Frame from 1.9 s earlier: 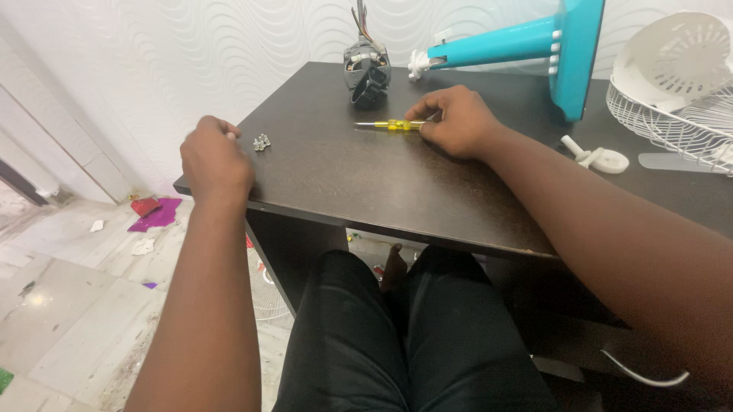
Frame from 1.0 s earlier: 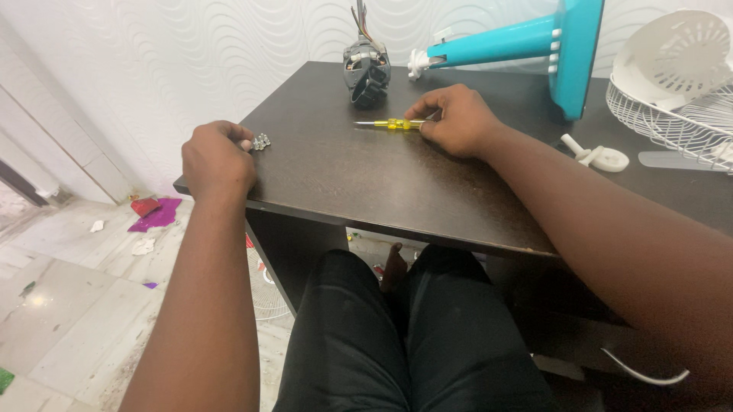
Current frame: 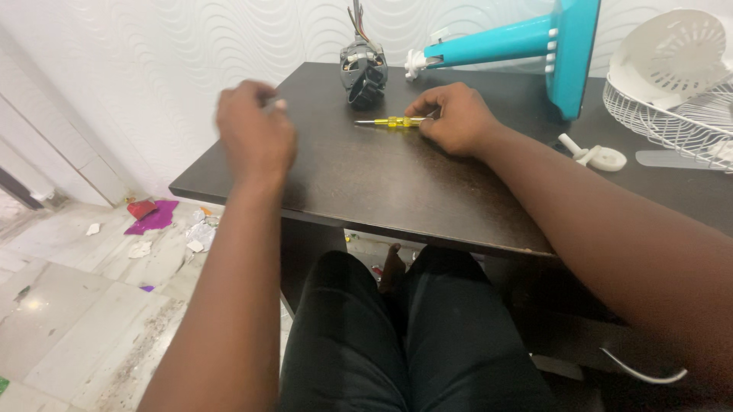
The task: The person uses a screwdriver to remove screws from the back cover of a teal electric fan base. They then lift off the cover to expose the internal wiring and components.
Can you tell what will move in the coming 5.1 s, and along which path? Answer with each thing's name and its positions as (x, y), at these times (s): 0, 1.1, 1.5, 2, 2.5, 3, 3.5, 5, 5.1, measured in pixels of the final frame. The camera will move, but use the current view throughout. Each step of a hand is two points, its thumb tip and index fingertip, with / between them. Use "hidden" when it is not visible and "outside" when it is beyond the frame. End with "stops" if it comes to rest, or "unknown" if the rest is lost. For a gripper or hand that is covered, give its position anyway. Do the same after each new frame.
yellow screwdriver: (395, 121) (421, 117) (423, 116) (449, 122) stops
black plastic gearbox housing: (365, 85) (373, 85) (381, 82) (412, 86) (436, 95) (445, 95) (483, 102) (588, 113) (604, 111)
left hand: (279, 103)/(270, 95) (369, 108)/(364, 100) (371, 99)/(365, 91) (403, 100)/(399, 88) (436, 109)/(429, 80) (443, 110)/(429, 86) (471, 114)/(459, 90) (562, 124)/(562, 84) (582, 119)/(580, 78)
right hand: (425, 125)/(411, 114) (444, 121)/(436, 110) (442, 121)/(438, 109) (441, 93)/(443, 87) (453, 89)/(457, 76) (458, 85)/(466, 78) (486, 102)/(497, 92) (591, 123)/(608, 115) (607, 117)/(633, 105)

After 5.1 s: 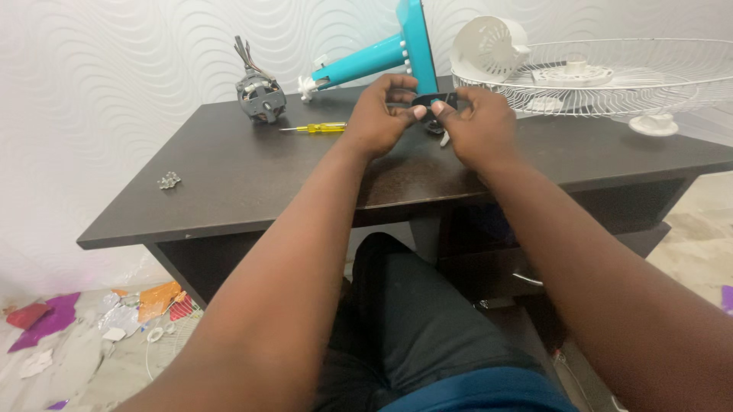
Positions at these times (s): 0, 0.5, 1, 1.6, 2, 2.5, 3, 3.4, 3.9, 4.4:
yellow screwdriver: (316, 128) (316, 128) (316, 128) (316, 128) (316, 128) (316, 128) (316, 128) (316, 128) (316, 128) (302, 123)
black plastic gearbox housing: (435, 104) (467, 115) (471, 123) (471, 124) (474, 125) stops
left hand: (424, 113)/(415, 83) (457, 130)/(444, 92) (460, 140)/(445, 102) (458, 141)/(448, 107) (457, 139)/(445, 109) (454, 129)/(439, 108) (443, 112)/(427, 102) (401, 102)/(389, 103) (276, 105)/(260, 107) (268, 101)/(246, 107)
right hand: (435, 108)/(453, 97) (472, 122)/(489, 99) (486, 125)/(494, 106) (485, 126)/(498, 106) (485, 129)/(498, 110) (487, 128)/(503, 102) (484, 121)/(498, 97) (402, 131)/(408, 123) (338, 148)/(343, 139) (332, 115)/(333, 109)

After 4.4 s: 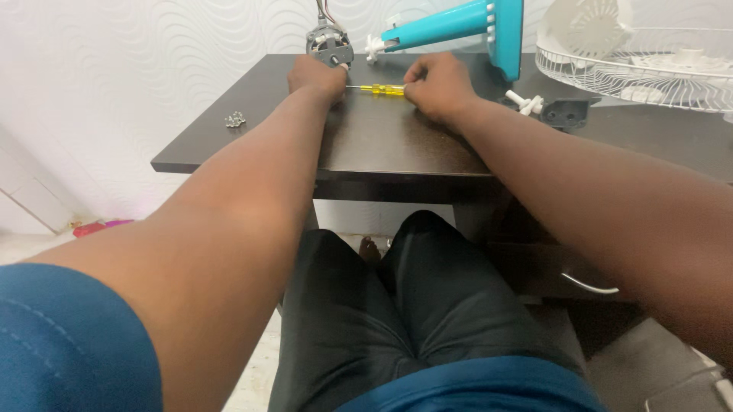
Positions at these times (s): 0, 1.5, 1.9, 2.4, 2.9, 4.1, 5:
yellow screwdriver: (381, 89) (387, 89) (391, 91) (392, 90) (391, 90) (424, 76) (454, 91)
grey fan motor with wires: (329, 48) (323, 53) (325, 57) (294, 60) (296, 61) (293, 69) (293, 69)
left hand: (342, 67)/(320, 72) (320, 66)/(320, 64) (313, 68)/(307, 72) (287, 66)/(280, 73) (281, 71)/(275, 71) (390, 84)/(388, 48) (384, 87)/(380, 54)
right hand: (406, 87)/(408, 81) (403, 96)/(403, 89) (407, 96)/(406, 90) (408, 99)/(408, 92) (408, 97)/(408, 90) (442, 63)/(453, 58) (490, 22)/(492, 38)

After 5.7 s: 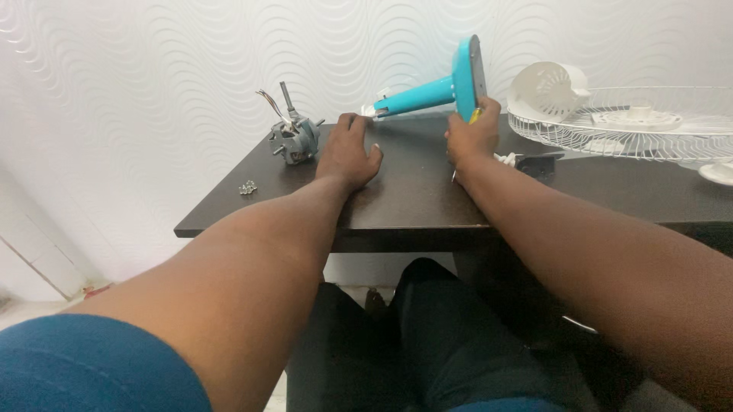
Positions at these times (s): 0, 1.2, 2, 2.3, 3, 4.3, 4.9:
yellow screwdriver: (473, 120) hidden (422, 128) (438, 145) (438, 138) (383, 164) (383, 170)
teal fan base with black underside: (467, 85) (454, 85) (395, 104) (394, 106) (391, 111) stops
left hand: (374, 148)/(367, 122) (374, 149)/(368, 124) (377, 122)/(359, 123) (366, 128)/(344, 127) (359, 129)/(333, 124) (357, 132)/(349, 139) (359, 134)/(354, 145)
right hand: (453, 119)/(476, 101) (435, 128)/(458, 103) (409, 129)/(412, 142) (444, 111)/(435, 136) (429, 134)/(437, 137) (388, 162)/(391, 169) (375, 174)/(380, 164)

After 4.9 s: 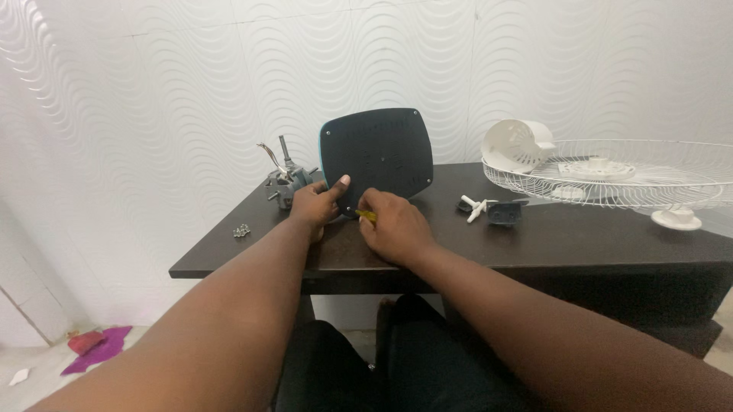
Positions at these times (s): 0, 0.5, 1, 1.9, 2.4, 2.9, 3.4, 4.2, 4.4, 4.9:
yellow screwdriver: (369, 215) (365, 214) (370, 212) (370, 215) (370, 217) (373, 217) (381, 202) stops
left hand: (347, 179)/(343, 188) (346, 179)/(345, 188) (347, 180)/(344, 189) (347, 179)/(343, 187) (347, 180)/(344, 188) (348, 179)/(342, 186) (344, 175)/(329, 186) (361, 183)/(351, 198) stops
right hand: (362, 219)/(366, 210) (362, 217)/(368, 214) (366, 220)/(366, 207) (368, 222)/(364, 195) (365, 222)/(368, 195) (369, 221)/(370, 205) (369, 208)/(378, 207) (368, 211)/(379, 216) (371, 212)/(375, 211) (365, 212)/(379, 217)

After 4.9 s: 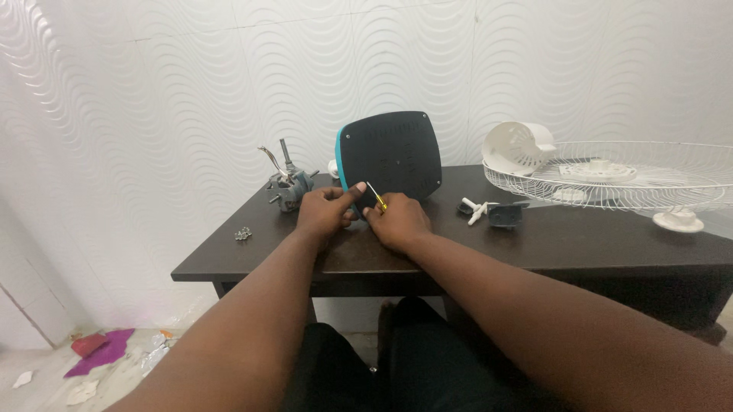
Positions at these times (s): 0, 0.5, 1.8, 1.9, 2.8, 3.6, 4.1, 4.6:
left hand: (362, 185)/(353, 201) (361, 186)/(350, 198) (354, 195)/(343, 204) (359, 198)/(353, 204) (268, 234)/(255, 232) (261, 236)/(249, 239) (251, 239)/(237, 247) (253, 234)/(215, 247)

